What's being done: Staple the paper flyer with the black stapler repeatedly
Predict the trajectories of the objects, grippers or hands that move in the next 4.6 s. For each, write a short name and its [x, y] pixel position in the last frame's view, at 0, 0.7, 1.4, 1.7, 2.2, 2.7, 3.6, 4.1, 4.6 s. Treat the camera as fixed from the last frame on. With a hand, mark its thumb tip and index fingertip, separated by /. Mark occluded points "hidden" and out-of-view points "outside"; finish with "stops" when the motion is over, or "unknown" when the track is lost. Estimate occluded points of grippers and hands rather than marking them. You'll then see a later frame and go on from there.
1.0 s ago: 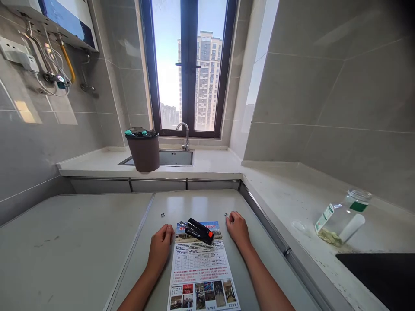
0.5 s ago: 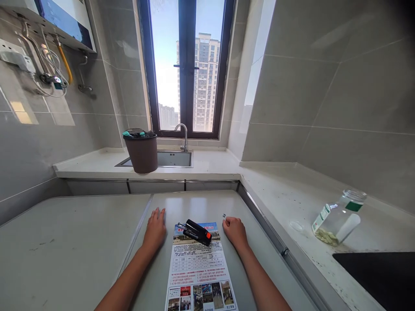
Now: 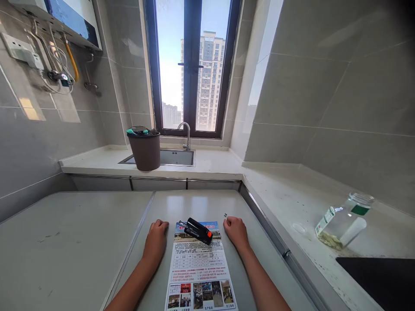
black stapler: [198, 231] [198, 231] [197, 230] [195, 230] [196, 236] [198, 236] [198, 237] [204, 239] [194, 246]
left hand: [163, 230]/[170, 226] [177, 229]/[183, 225] [179, 231]/[185, 224] [179, 232]/[183, 224] [182, 238]/[186, 237] [182, 239]/[186, 239] [183, 241]/[188, 241] [177, 246]/[182, 245] [180, 249]/[182, 243]
right hand: [227, 221]/[229, 229] [203, 233]/[202, 230] [199, 238]/[196, 222] [200, 236]/[195, 226] [198, 242]/[194, 231] [199, 241]/[195, 229] [200, 243]/[196, 230] [204, 245]/[201, 232] [195, 255]/[192, 240]

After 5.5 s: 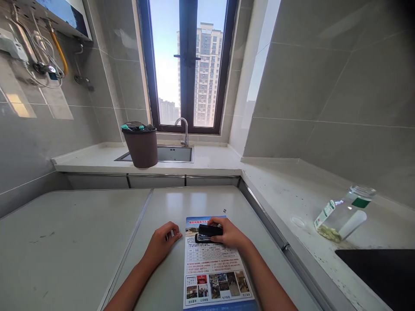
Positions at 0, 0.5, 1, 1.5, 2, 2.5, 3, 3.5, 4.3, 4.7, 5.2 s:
black stapler: [209, 232] [231, 229] [230, 233] [230, 233] [230, 233] [204, 248] [165, 246] [158, 244] [163, 243] stops
printed paper flyer: [215, 262] [235, 259] [234, 260] [234, 260] [234, 260] [212, 272] [171, 272] [159, 273] [165, 272] stops
left hand: [181, 234]/[178, 236] [178, 228]/[175, 233] [147, 213]/[142, 230] [145, 215]/[139, 231] [146, 215]/[140, 231] [144, 220]/[139, 233] [137, 216]/[134, 232] [124, 216]/[124, 232] stops
right hand: [213, 241]/[208, 228] [232, 234]/[229, 225] [245, 207]/[247, 218] [237, 210]/[235, 210] [230, 217]/[224, 213] [214, 226]/[201, 217] [177, 225]/[168, 218] [171, 226]/[162, 215] [184, 229]/[173, 210] [195, 214]/[192, 215] [231, 214]/[233, 222]

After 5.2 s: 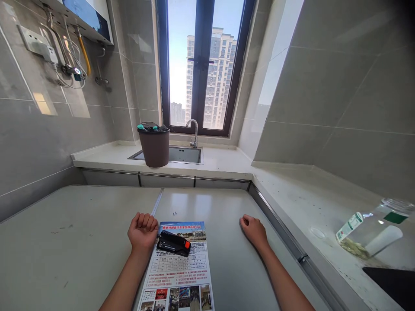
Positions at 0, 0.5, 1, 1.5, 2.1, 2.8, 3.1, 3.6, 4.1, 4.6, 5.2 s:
black stapler: [174, 244] [174, 244] [174, 244] [174, 244] [174, 244] [174, 244] [174, 244] [174, 244] [188, 243] [201, 241] [202, 240]
printed paper flyer: [177, 272] [177, 272] [177, 272] [177, 272] [177, 272] [177, 272] [177, 272] [177, 272] [195, 272] [212, 270] [215, 269]
left hand: [142, 212]/[139, 227] [145, 212]/[141, 226] [155, 210]/[150, 225] [157, 210]/[151, 225] [157, 210]/[151, 225] [157, 210]/[151, 225] [157, 210]/[151, 224] [155, 211]/[150, 225] [162, 210]/[155, 225] [194, 239]/[184, 235] [198, 250]/[197, 238]
right hand: [243, 218]/[245, 226] [242, 218]/[245, 226] [217, 221]/[217, 226] [211, 227]/[207, 228] [212, 228]/[207, 228] [208, 243]/[200, 233] [207, 243]/[201, 234] [193, 270]/[186, 240] [209, 266]/[200, 242] [214, 259]/[213, 238] [210, 251]/[210, 240]

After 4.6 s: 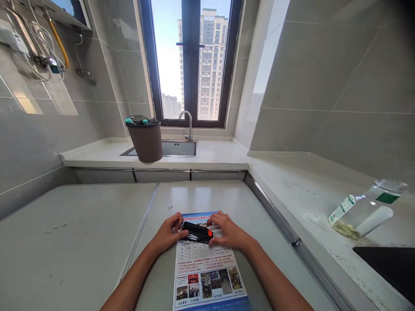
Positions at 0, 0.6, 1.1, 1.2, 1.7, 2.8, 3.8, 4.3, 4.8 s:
black stapler: [196, 232] [198, 231] [201, 230] [202, 229] [202, 229] [204, 223] [197, 223] [198, 222] [213, 213]
left hand: [188, 231]/[178, 228] [193, 242]/[192, 230] [190, 241]/[190, 233] [190, 241]/[190, 232] [191, 239]/[190, 232] [188, 226]/[188, 218] [180, 218]/[186, 216] [180, 219]/[187, 217] [178, 213]/[182, 219]
right hand: [208, 249]/[208, 229] [205, 241]/[205, 231] [212, 234]/[213, 225] [214, 230]/[216, 227] [215, 223]/[221, 234] [207, 228]/[203, 220] [203, 228]/[197, 227] [206, 226]/[198, 225] [215, 219]/[213, 212]

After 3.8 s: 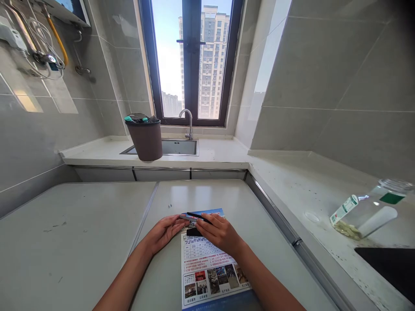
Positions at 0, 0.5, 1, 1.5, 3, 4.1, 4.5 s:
black stapler: [196, 222] [197, 221] [213, 213] [205, 224] [198, 221] [207, 226] [207, 226]
left hand: [179, 217]/[186, 215] [180, 218]/[186, 216] [177, 212]/[181, 218] [177, 213]/[182, 225] [191, 229]/[194, 225] [171, 211]/[170, 215] [172, 216]/[174, 207]
right hand: [203, 228]/[196, 227] [205, 225]/[197, 225] [215, 218]/[213, 211] [204, 232]/[202, 220] [192, 238]/[191, 239] [236, 203]/[235, 204] [233, 208]/[231, 209]

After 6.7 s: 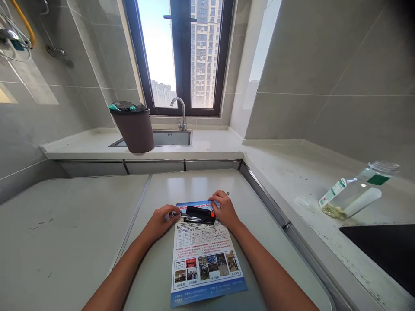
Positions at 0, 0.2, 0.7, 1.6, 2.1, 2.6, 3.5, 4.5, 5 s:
black stapler: [200, 215] [200, 215] [198, 214] [198, 212] [218, 198] [218, 198] [211, 218] [207, 220] [219, 216]
printed paper flyer: [202, 246] [202, 246] [209, 244] [208, 243] [204, 242] [190, 242] [187, 241] stops
left hand: [178, 216]/[181, 215] [178, 216]/[182, 215] [179, 216]/[180, 217] [181, 212]/[181, 204] [177, 214]/[183, 210] [168, 203]/[171, 199] [167, 203]/[170, 199] [167, 204]/[173, 199] [166, 206]/[173, 201]
right hand: [213, 201]/[207, 202] [212, 201]/[206, 201] [197, 220]/[195, 210] [195, 218]/[195, 207] [217, 200]/[217, 194] [220, 199]/[218, 192] [210, 208]/[215, 223] [207, 212]/[208, 219] [205, 216]/[209, 219]

